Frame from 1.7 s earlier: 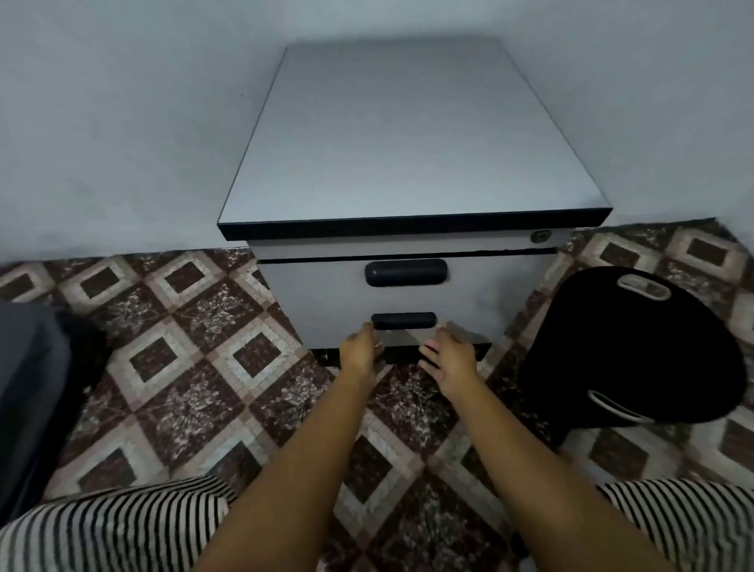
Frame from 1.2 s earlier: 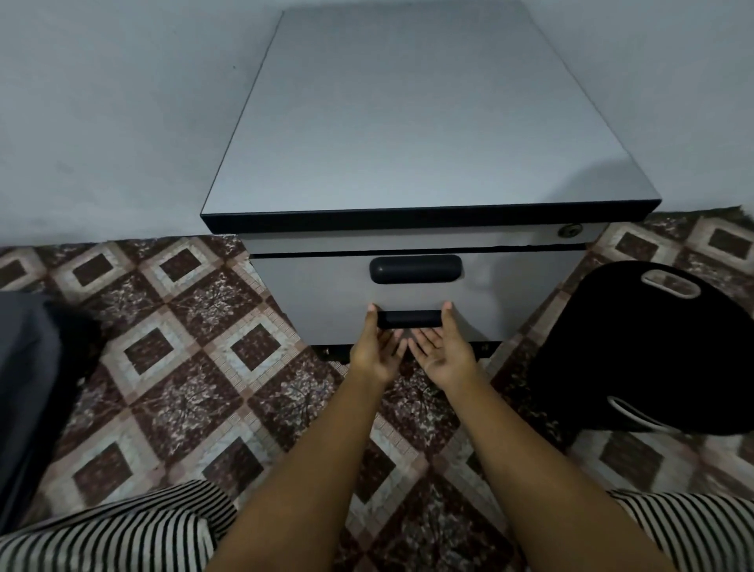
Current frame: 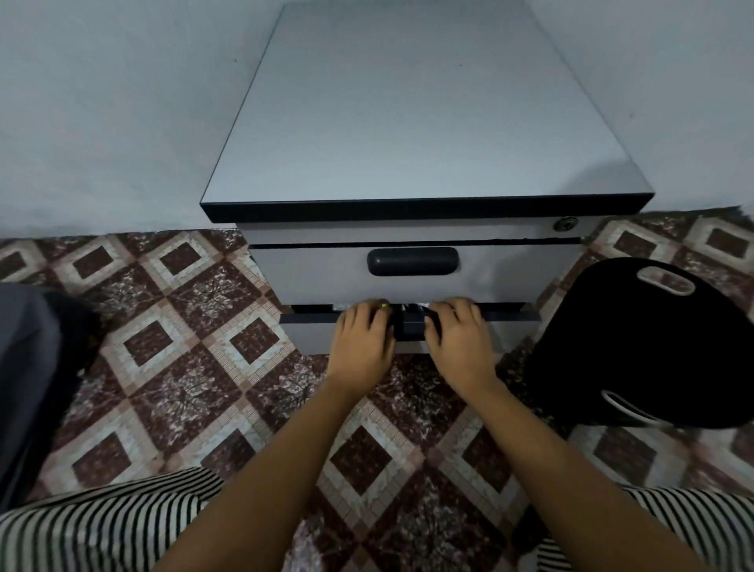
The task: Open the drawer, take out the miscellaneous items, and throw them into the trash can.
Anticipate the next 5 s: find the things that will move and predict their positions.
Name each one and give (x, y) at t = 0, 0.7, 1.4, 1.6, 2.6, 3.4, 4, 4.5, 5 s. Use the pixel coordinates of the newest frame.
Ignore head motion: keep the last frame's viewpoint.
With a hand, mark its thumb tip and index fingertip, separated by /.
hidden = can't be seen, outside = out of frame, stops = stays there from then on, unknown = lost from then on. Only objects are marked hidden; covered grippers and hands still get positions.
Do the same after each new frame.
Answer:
gray drawer with black handle: (409, 328) (411, 358) (415, 462) (415, 468) stops
red and white DIY packet: hidden (439, 410) (439, 410) (439, 410) (446, 405) (465, 390) (437, 387) (414, 382) (422, 391)
left hand: (388, 328)/(383, 317) (387, 348)/(377, 336) (386, 428)/(376, 437) (390, 429)/(377, 441) (394, 377)/(382, 376) (356, 372)/(355, 381) (367, 361)/(353, 365) (359, 364)/(342, 361) (377, 359)/(385, 358)
right hand: (431, 319)/(436, 316) (430, 343)/(437, 333) (437, 441)/(444, 434) (435, 439)/(443, 439) (440, 408)/(447, 393) (454, 365)/(453, 369) (428, 361)/(424, 366) (408, 358)/(407, 360) (417, 357)/(417, 364)

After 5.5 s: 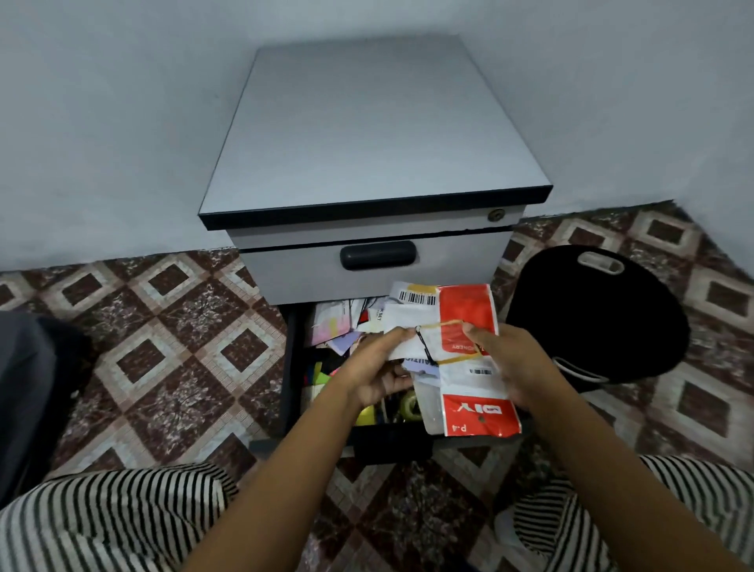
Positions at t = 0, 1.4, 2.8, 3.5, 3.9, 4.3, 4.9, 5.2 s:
red and white DIY packet: (474, 360) (553, 334) hidden hidden hidden hidden hidden hidden
pink and white stapler set packaging: hidden (347, 315) (339, 313) (346, 335) (351, 340) (352, 343) (361, 345) (360, 352)
blue and white value pack wrappers: (398, 304) (398, 304) (394, 318) (399, 347) (393, 354) (393, 351) (401, 337) (415, 340)
left hand: (415, 335)/(421, 339) (504, 293)/(505, 299) (361, 331)/(344, 305) (351, 343)/(335, 319) (356, 334)/(323, 333) (340, 328)/(322, 333) (357, 334)/(349, 342) (356, 341)/(350, 346)
right hand: (460, 323)/(459, 332) (587, 314)/(585, 319) (399, 327)/(403, 300) (402, 340)/(402, 333) (384, 347)/(412, 309) (383, 342)/(405, 317) (398, 334)/(404, 325) (416, 337)/(416, 331)

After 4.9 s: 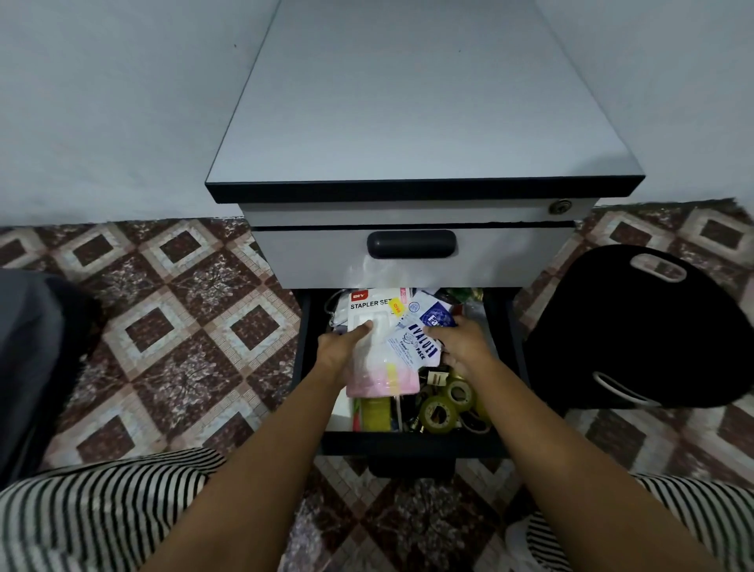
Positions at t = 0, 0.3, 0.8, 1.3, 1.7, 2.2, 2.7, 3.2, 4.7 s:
pink and white stapler set packaging: (381, 343) (378, 351) (393, 364) (421, 374) (492, 395) (592, 370) (629, 347) (610, 346) (615, 353)
blue and white value pack wrappers: (422, 333) (438, 339) (445, 344) (487, 352) (574, 374) (681, 369) (703, 368) (649, 372) (645, 375)
left hand: (376, 329)/(366, 336) (374, 337)/(367, 341) (384, 352)/(385, 345) (416, 355)/(417, 349) (486, 377)/(487, 371) (593, 349)/(586, 340) (623, 314)/(624, 321) (604, 313)/(584, 318) (421, 345)/(423, 309)
right hand: (421, 333)/(428, 323) (442, 339)/(442, 331) (442, 338)/(438, 338) (481, 350)/(483, 339) (572, 377)/(577, 365) (685, 371)/(689, 359) (711, 368)/(694, 367) (700, 356)/(681, 354) (456, 342)/(466, 309)

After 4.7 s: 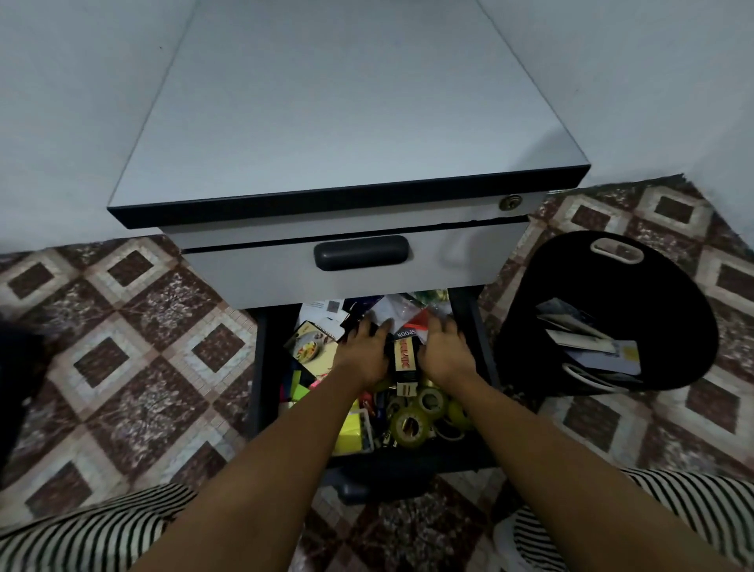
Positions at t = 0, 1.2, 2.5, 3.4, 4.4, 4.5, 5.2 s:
green-topped and red packets: (395, 314) (373, 342) (376, 356) (461, 344) (560, 319) stops
clear plastic bag with yellow sticker: (442, 330) (422, 379) (430, 393) (565, 389) (594, 347) stops
left hand: (388, 354)/(388, 316) (362, 347)/(353, 360) (369, 358)/(369, 358) (447, 352)/(451, 354) (558, 290)/(543, 303) (549, 289)/(538, 302) (336, 346)/(345, 351)
right hand: (424, 347)/(432, 311) (408, 366)/(440, 341) (422, 363)/(422, 363) (581, 364)/(575, 361) (650, 341)/(647, 350) (637, 334)/(630, 339) (429, 351)/(428, 339)

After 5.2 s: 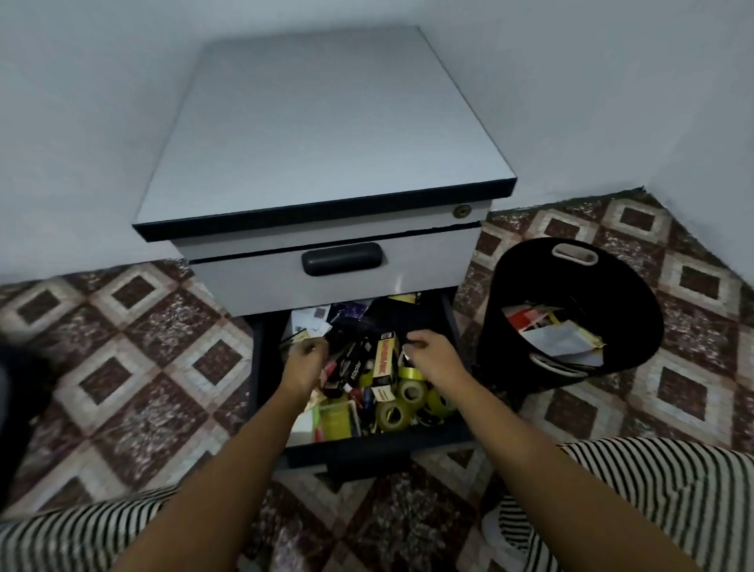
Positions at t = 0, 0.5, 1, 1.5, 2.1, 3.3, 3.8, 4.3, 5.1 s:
yellow card package with food picture: (302, 348) (302, 359) (308, 359) (313, 360) (317, 363) (324, 364) (358, 375) (390, 381) (363, 375)
black and orange small boxes: (379, 360) (370, 356) (360, 348) (348, 353) (364, 348) (377, 358) (470, 364) (524, 357) (491, 335)
left hand: (323, 345)/(331, 349) (318, 379)/(297, 365) (306, 374)/(281, 362) (311, 362)/(312, 365) (319, 362)/(323, 364) (321, 369)/(329, 366) (355, 381)/(372, 377) (388, 388)/(402, 384) (365, 375)/(373, 381)
right hand: (404, 343)/(405, 335) (361, 365)/(383, 336) (364, 361)/(361, 323) (357, 391)/(334, 355) (351, 377)/(349, 351) (355, 362)/(371, 351) (450, 365)/(458, 354) (510, 356)/(519, 354) (478, 332)/(482, 327)

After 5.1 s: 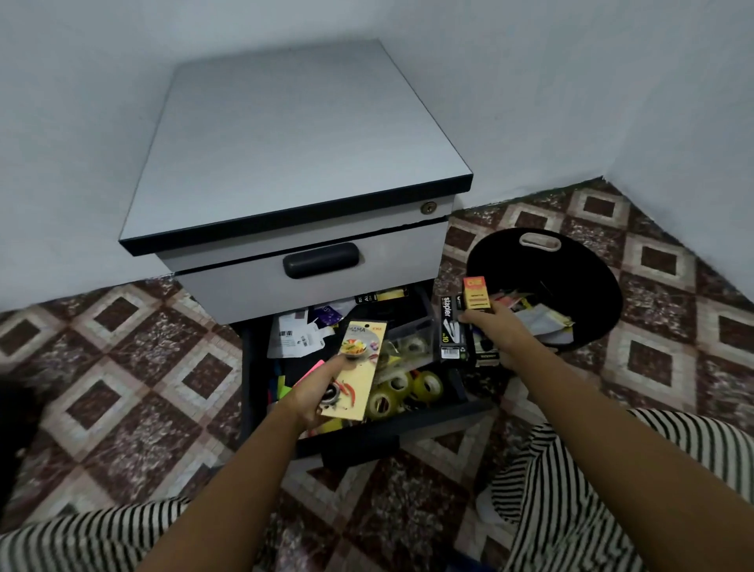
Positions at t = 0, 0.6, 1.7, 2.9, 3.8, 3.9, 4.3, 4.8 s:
yellow card package with food picture: (353, 369) (487, 295) (520, 298) stops
black and orange small boxes: (470, 322) (566, 302) (558, 312) stops
black and yellow battery package: (382, 301) (382, 301) (382, 301) (359, 316) (359, 316) (362, 317) (359, 319) (352, 321)
left hand: (354, 367)/(363, 371) (501, 283)/(504, 296) (358, 345)/(352, 329) (314, 339)/(288, 329) (315, 332)/(286, 336) (317, 334)/(289, 335) (315, 335)/(293, 338) (310, 338)/(305, 339)
right hand: (456, 317)/(460, 313) (558, 278)/(568, 285) (388, 339)/(382, 317) (356, 329)/(371, 304) (359, 319)/(372, 296) (366, 312)/(384, 295) (360, 312)/(387, 298) (348, 320)/(375, 306)

